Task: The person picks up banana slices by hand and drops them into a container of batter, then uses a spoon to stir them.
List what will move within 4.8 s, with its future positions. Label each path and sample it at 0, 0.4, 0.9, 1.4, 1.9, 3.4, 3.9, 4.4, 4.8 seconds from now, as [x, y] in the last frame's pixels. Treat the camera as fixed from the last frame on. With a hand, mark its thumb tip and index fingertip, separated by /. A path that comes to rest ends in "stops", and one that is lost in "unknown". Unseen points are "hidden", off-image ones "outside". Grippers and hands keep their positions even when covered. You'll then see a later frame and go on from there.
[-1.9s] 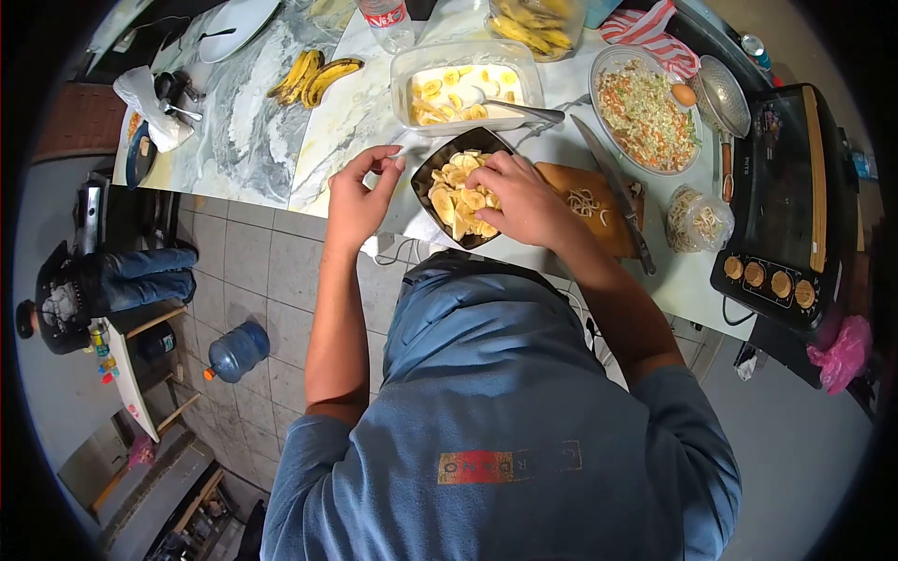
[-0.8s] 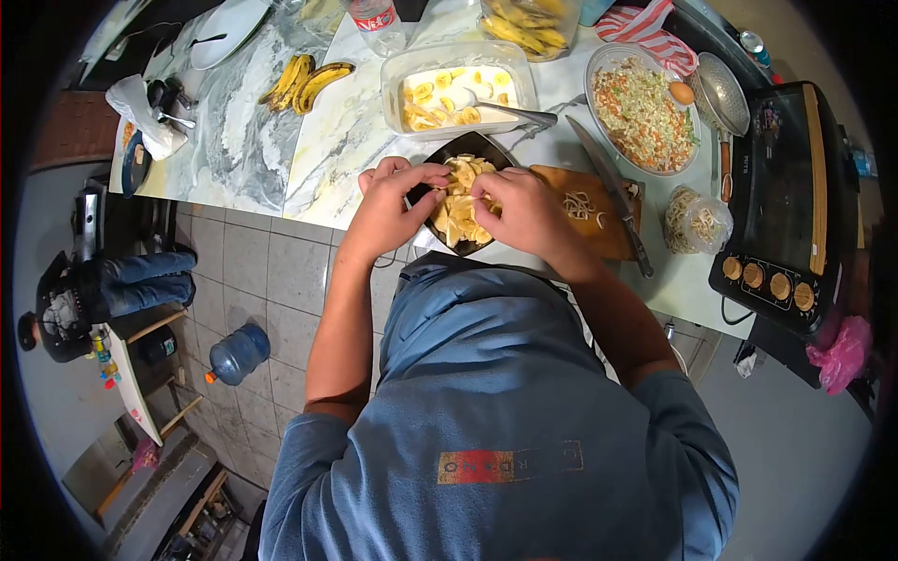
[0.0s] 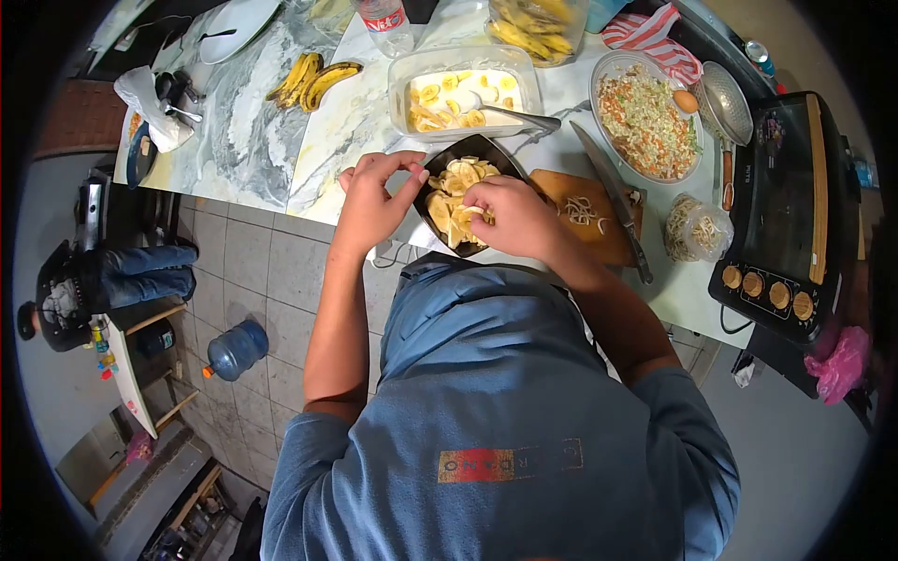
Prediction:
banana slice: hidden hidden hidden hidden hidden hidden hidden [478, 174] [490, 110]
left hand: [422, 179]/[421, 161] [422, 165]/[422, 148] [414, 160]/[415, 144] [420, 171]/[421, 154] [418, 174]/[417, 159] [416, 170]/[416, 153] [406, 176]/[404, 158] stops
right hand: [474, 213]/[470, 201] [489, 162]/[490, 153] [500, 133]/[498, 116] [475, 215]/[465, 192] [473, 220]/[473, 201] [466, 179]/[475, 160] [464, 178]/[470, 154] [476, 172]/[482, 159] [492, 113]/[495, 106]

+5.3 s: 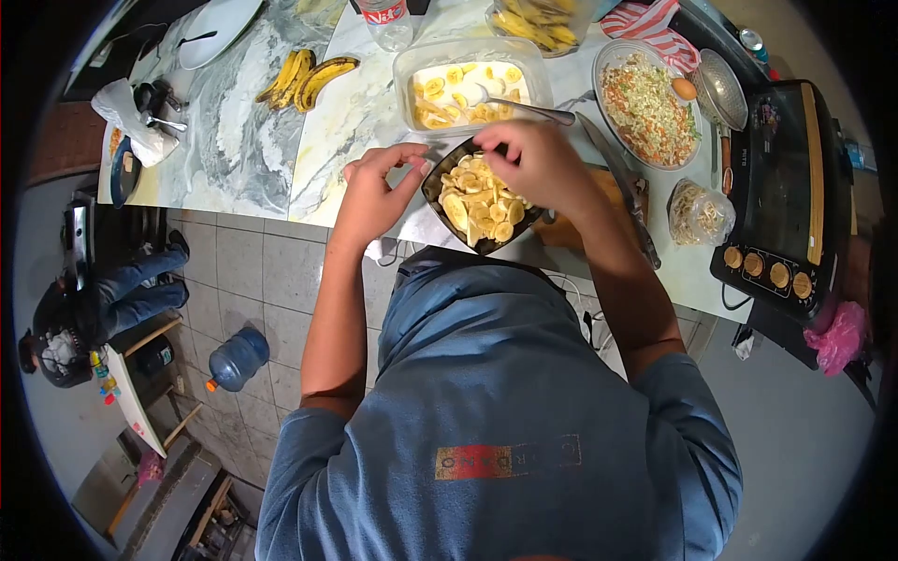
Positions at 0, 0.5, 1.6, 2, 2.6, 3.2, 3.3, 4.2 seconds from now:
left hand: [423, 170]/[422, 153] [435, 181]/[433, 163] [411, 181]/[408, 163] [405, 166]/[403, 149] [426, 173]/[425, 154] [420, 183]/[416, 165] [418, 182]/[415, 165] [427, 173]/[426, 154]
right hand: [490, 156]/[485, 141] [480, 212]/[466, 197] [484, 85]/[489, 75] [508, 93]/[509, 78] [475, 194]/[477, 183] [477, 182]/[483, 175] [482, 175]/[489, 169] [501, 168]/[500, 150]

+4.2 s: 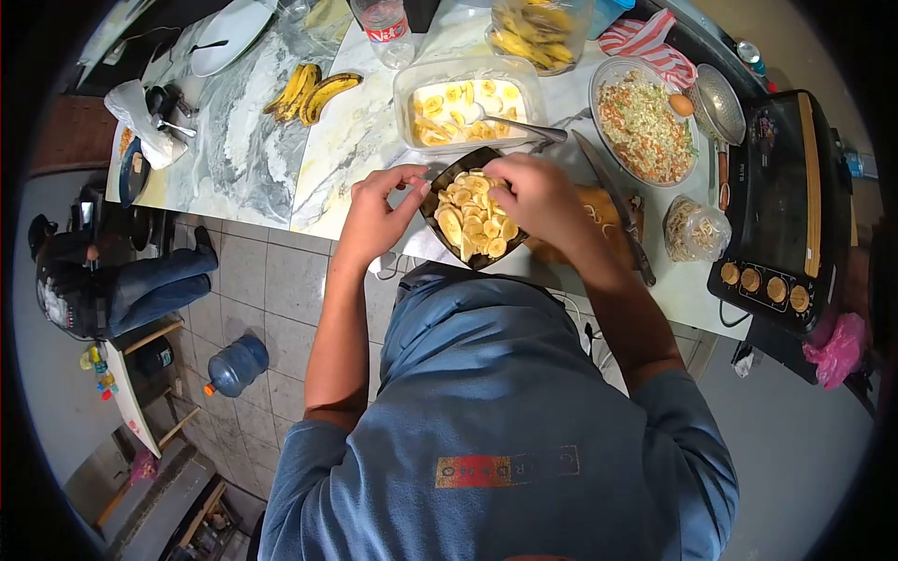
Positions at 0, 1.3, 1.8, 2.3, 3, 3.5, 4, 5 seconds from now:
metal spoon: [515, 123] [515, 123] [515, 123] [515, 123] [515, 123] [515, 123] [515, 123] [500, 96]
banana slice: hidden [476, 171] [486, 154] [483, 150] [491, 138] hidden hidden hidden
banana slice: hidden hidden [477, 168] [472, 163] [465, 162] [444, 102] hidden hidden
left hand: [423, 189]/[423, 170] [431, 186]/[426, 168] [469, 191]/[464, 155] [468, 182]/[466, 154] [464, 171]/[448, 161] [450, 107]/[438, 101] [423, 118]/[413, 105] [415, 120]/[389, 101]
right hand: [495, 185]/[494, 167] [484, 180]/[486, 171] [491, 155]/[484, 158] [488, 154]/[479, 161] [499, 137]/[493, 144] [512, 91]/[514, 89] [545, 121]/[574, 102] [536, 85]/[521, 97]

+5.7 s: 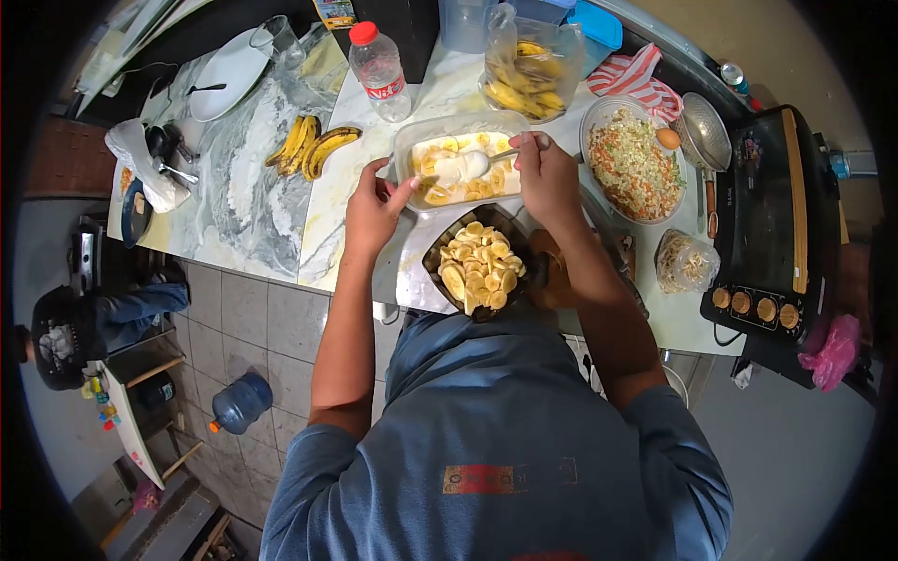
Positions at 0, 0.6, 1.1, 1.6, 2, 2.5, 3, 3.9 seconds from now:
metal spoon: [502, 154] [511, 152] [504, 149] [504, 139] [506, 152] [506, 144] [482, 134] [485, 138]

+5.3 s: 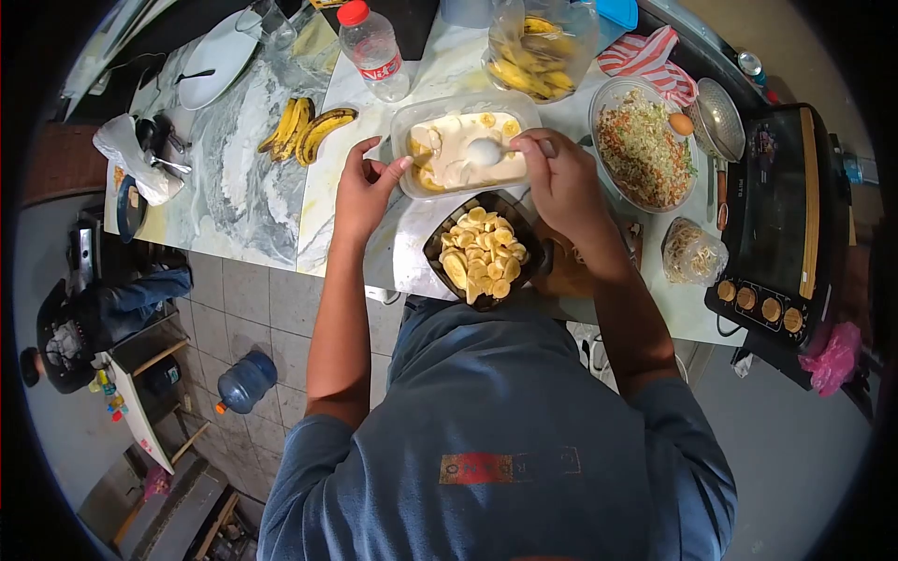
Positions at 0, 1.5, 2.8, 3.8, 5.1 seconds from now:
metal spoon: [509, 150] [537, 153] [537, 145] [472, 162] [463, 130]
left hand: [408, 162]/[379, 144] [394, 157]/[387, 146] [382, 155]/[376, 146] [372, 170]/[364, 162] [381, 163]/[373, 155]
right hand: [523, 145]/[520, 145] [563, 135]/[554, 145] [563, 124]/[555, 133] [498, 153]/[489, 154] [506, 118]/[494, 123]

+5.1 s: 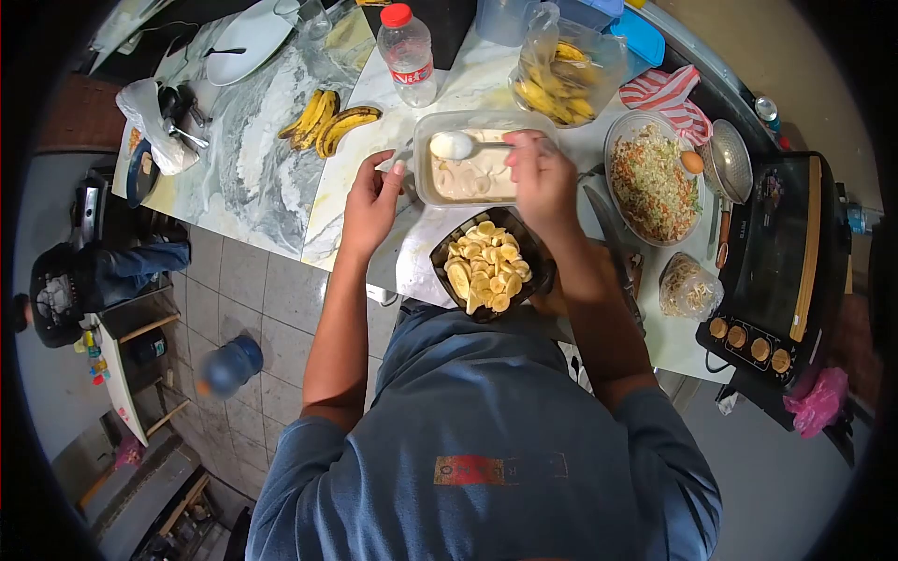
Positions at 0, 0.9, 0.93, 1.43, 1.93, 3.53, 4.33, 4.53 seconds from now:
metal spoon: [485, 144] [554, 180] [550, 180] [541, 149] [556, 174] [503, 155] [558, 181] [566, 170]
right hand: [528, 138]/[516, 142] [576, 159]/[570, 172] [576, 160]/[569, 173] [565, 153]/[560, 151] [576, 167]/[573, 167] [533, 155]/[523, 155] [591, 179]/[575, 185] [581, 177]/[580, 175]

